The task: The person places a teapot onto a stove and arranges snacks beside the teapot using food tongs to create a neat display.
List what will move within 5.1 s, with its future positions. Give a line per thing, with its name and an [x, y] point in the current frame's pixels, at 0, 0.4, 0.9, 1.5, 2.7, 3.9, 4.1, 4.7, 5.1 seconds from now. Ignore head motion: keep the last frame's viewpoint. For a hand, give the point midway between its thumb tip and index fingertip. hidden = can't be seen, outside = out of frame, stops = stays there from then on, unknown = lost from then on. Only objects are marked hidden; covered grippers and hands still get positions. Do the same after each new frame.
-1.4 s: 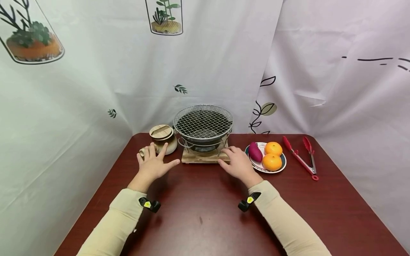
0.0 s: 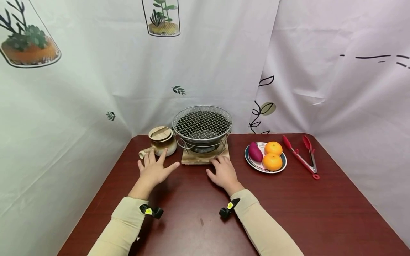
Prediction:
brown and cream ceramic teapot with wooden lid and side handle: [162, 142] [162, 142] [162, 142] [162, 142] [162, 142] [155, 136] [154, 133] [152, 128] [151, 123]

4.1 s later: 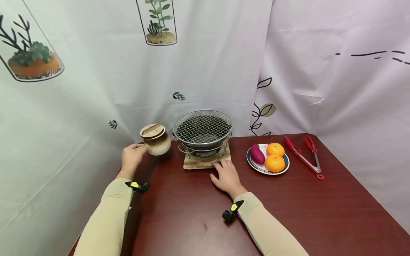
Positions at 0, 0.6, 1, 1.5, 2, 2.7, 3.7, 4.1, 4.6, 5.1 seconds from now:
brown and cream ceramic teapot with wooden lid and side handle: [156, 139] [153, 134] [152, 130] [151, 124] [152, 120] [156, 115] [169, 107] [176, 105] [183, 105] [190, 105]
left hand: [142, 147] [138, 141] [138, 137] [135, 131] [137, 127] [141, 121] [155, 112] [162, 111] [169, 110] [177, 110]

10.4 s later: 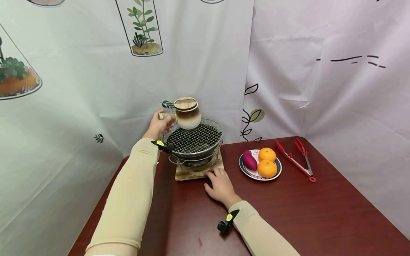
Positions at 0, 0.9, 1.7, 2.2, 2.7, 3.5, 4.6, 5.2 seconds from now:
left hand: [162, 112] [159, 110] [167, 122] [174, 134] [179, 145] [186, 162] [192, 177] [195, 177]

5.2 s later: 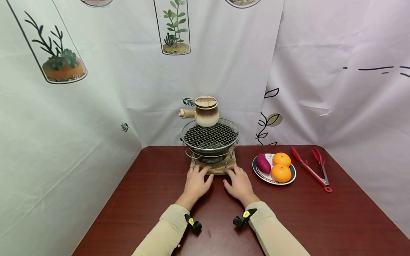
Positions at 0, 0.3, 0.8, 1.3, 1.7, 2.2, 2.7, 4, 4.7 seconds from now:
right hand: [222, 177] [222, 178] [222, 178] [222, 178] [222, 178] [225, 174] [231, 169] [269, 163] [293, 162]

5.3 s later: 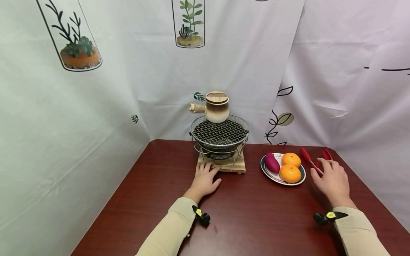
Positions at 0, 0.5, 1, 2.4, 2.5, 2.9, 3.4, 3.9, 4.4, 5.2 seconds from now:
red and steel food tongs: [320, 164] [320, 164] [320, 164] [322, 165] [322, 165] [322, 165] [321, 164] [322, 164] [326, 163] [330, 163]
right hand: [317, 166] [328, 168] [332, 167] [328, 170] [328, 171] [329, 170] [329, 170] [329, 170] [334, 167] [341, 166]

